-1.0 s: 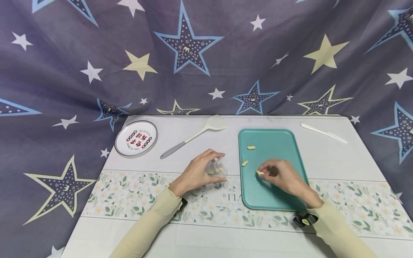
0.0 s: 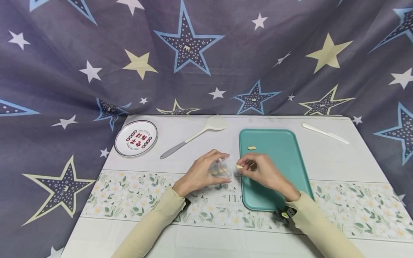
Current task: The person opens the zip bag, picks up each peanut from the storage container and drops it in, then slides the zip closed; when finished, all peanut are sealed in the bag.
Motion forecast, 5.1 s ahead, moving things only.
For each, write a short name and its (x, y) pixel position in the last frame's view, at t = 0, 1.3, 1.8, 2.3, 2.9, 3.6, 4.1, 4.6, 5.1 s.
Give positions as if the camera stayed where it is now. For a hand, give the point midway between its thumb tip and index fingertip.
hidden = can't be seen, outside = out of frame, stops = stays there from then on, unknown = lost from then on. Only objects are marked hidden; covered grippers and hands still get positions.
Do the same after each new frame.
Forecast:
peanut in shell: (239, 167) (228, 171) hidden hidden hidden hidden hidden hidden hidden
peanut in shell: (263, 173) (263, 173) (263, 173) (263, 173) (263, 174) (263, 178) (261, 177) (257, 174) (248, 171)
right hand: (234, 168) (226, 172) (237, 165) (251, 164) (256, 172) (256, 178) (256, 178) (252, 175) (242, 172)

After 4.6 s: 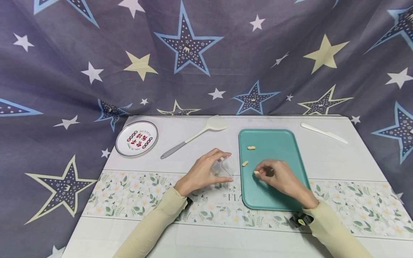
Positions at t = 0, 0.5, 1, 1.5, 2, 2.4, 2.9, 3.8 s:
peanut in shell: (256, 173) (247, 170) (238, 166) (231, 169) hidden hidden hidden hidden
right hand: (251, 174) (242, 171) (233, 168) (227, 170) (226, 171) (232, 167) (245, 160) (254, 169)

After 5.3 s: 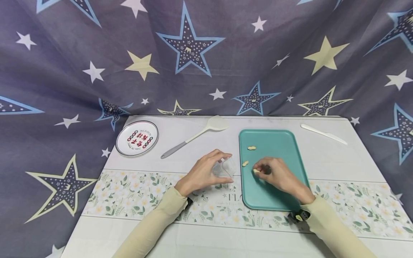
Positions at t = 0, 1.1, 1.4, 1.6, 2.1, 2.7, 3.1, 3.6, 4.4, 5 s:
peanut in shell: (256, 171) (237, 166) (232, 166) (230, 168) (229, 169) hidden hidden hidden hidden hidden
right hand: (250, 171) (232, 167) (227, 167) (225, 169) (225, 171) (229, 169) (235, 167) (242, 159) (246, 147) (245, 149)

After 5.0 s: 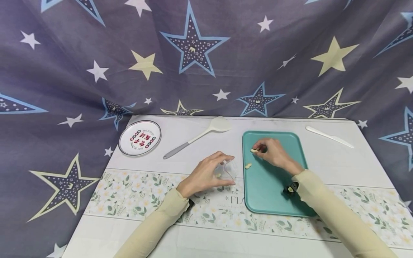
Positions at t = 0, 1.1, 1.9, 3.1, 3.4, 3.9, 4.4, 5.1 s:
peanut in shell: (254, 150) (253, 152) (248, 160) (233, 172) (231, 172) hidden hidden hidden
right hand: (248, 151) (247, 152) (242, 162) (229, 173) (228, 173) (228, 174) (234, 167) (243, 163)

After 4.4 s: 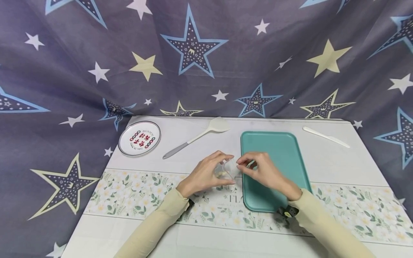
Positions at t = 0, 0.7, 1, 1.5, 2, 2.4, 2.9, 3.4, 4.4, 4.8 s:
peanut in shell: (246, 165) (246, 165) (247, 165) (246, 166) (246, 167) (245, 166) (243, 167) (240, 169) (232, 172) hidden
right hand: (233, 166) (242, 162) (240, 163) (239, 166) (241, 167) (240, 166) (238, 167) (235, 170) (228, 173) (228, 174)

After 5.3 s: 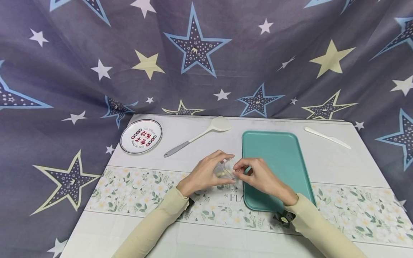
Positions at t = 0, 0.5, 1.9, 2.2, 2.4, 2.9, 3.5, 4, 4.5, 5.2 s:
clear zip bag: (225, 171) (226, 169) (226, 165) (227, 164) (228, 168) (235, 167) (241, 167) (236, 171) (231, 174) (227, 171)
left hand: (230, 169) (230, 166) (231, 161) (230, 159) (226, 150) (226, 153) (235, 153) (229, 156) (223, 158) (218, 152)
right hand: (229, 172) (234, 167) (226, 162) (230, 161) (232, 158) (238, 156) (246, 159) (240, 162) (231, 163) (222, 154)

